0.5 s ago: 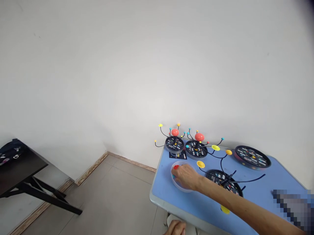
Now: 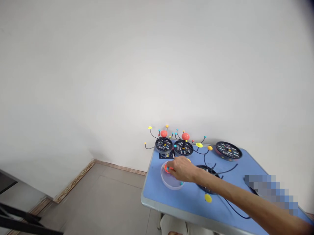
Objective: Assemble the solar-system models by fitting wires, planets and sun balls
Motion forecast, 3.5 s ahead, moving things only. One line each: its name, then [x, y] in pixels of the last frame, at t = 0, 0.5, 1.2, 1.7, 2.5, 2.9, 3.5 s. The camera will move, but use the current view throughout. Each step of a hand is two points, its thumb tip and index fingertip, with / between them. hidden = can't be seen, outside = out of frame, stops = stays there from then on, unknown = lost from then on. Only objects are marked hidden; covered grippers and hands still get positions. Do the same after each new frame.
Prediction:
black solar-system base with wire arms: [207, 178] [207, 178] [210, 182] [210, 187] [209, 188] stops
large teal planet ball: hidden [261, 220] [248, 231] [234, 234] outside stops
large teal planet ball: [168, 168] [276, 192] [284, 227] outside [279, 213] [265, 203] [262, 201]
right hand: [171, 168]/[172, 172] [272, 188]/[284, 208] [285, 224]/[274, 223] [291, 233]/[275, 225] [284, 213]/[273, 207] [271, 204]/[259, 200] [266, 203]/[260, 201]

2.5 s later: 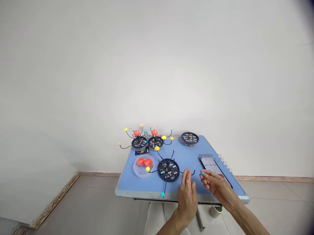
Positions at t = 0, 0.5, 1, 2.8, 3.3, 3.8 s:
large teal planet ball: [203, 174] [196, 169] [194, 169] hidden hidden hidden
left hand: [191, 183]/[191, 171] [193, 174]/[199, 175] [193, 174]/[199, 176] [194, 175]/[199, 181] stops
right hand: [203, 173]/[202, 172] [196, 169]/[195, 169] [193, 169]/[195, 170] [201, 169]/[200, 178] unknown

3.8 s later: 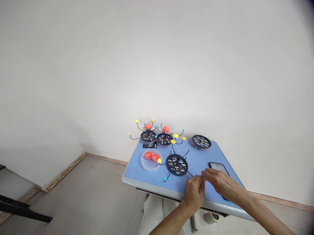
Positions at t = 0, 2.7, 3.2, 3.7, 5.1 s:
black solar-system base with wire arms: [177, 165] [180, 171] stops
small teal planet ball: hidden [157, 167] [157, 167] hidden [212, 200]
right hand: [209, 176]/[207, 184] [158, 160]/[158, 160] [161, 161]/[160, 164] [156, 157]/[157, 160] [214, 201]/[212, 204]

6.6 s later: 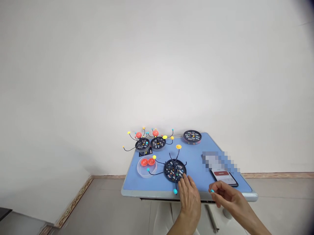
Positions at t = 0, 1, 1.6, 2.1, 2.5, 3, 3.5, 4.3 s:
small teal planet ball: [212, 191] [191, 169] [185, 167] [183, 168] hidden hidden hidden hidden
left hand: [188, 189]/[188, 176] [187, 176]/[185, 165] [186, 175]/[188, 167] [186, 175]/[189, 168] stops
right hand: [209, 190]/[213, 195] [191, 168]/[189, 168] [183, 166]/[184, 168] [182, 166]/[184, 169] [183, 166]/[181, 171] [188, 168]/[181, 172] [189, 168]/[187, 175] [188, 168]/[185, 174]

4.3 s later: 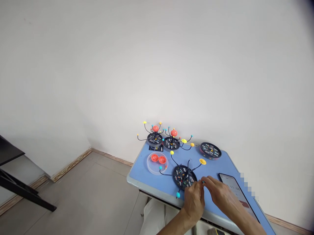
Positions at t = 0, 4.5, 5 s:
small red planet ball: hidden [178, 199] [183, 205]
left hand: [201, 186]/[206, 183] [181, 196]/[179, 183] [187, 208]/[182, 188]

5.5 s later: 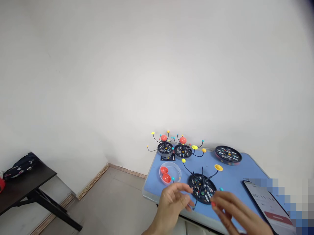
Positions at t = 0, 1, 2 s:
small red planet ball: [213, 204] [198, 168] [193, 172]
left hand: [192, 193]/[191, 190] [196, 179]/[195, 172] [194, 174]/[201, 182]
right hand: [220, 203]/[212, 197] [198, 169]/[197, 171] [194, 171]/[194, 178]

